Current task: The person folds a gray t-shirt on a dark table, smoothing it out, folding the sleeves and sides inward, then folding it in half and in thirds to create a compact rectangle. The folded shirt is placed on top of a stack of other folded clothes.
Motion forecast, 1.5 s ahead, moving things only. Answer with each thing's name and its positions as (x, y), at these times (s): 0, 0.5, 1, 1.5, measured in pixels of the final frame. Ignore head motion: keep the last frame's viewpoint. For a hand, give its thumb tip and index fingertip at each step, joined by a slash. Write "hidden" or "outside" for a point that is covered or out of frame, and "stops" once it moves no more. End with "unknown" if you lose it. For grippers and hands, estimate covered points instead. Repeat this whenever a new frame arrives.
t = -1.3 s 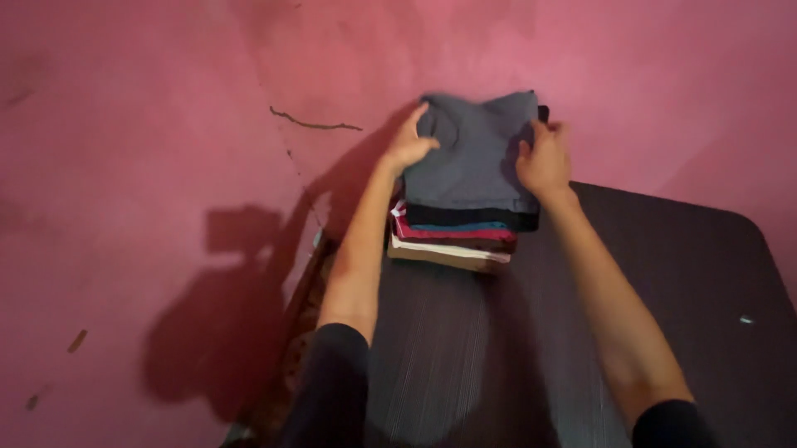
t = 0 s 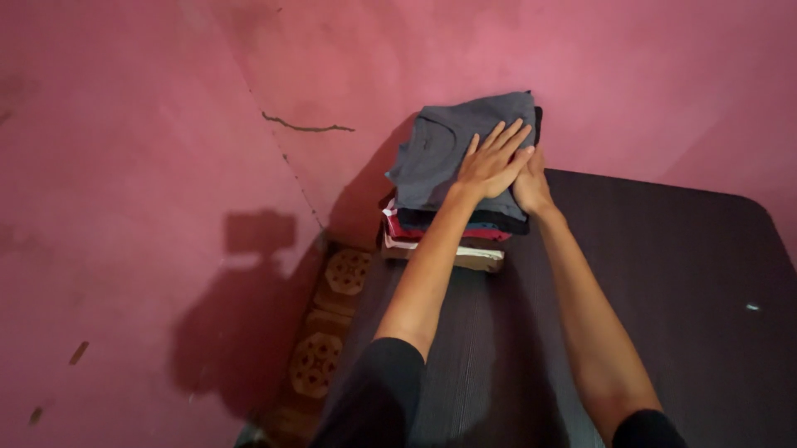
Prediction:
left hand: (527, 153)/(529, 129) (530, 170)/(516, 132) (527, 332)/(535, 290) (568, 443)/(563, 401)
right hand: (520, 147)/(536, 137) (530, 191)/(526, 192) (539, 327)/(535, 313) (576, 446)/(575, 424)

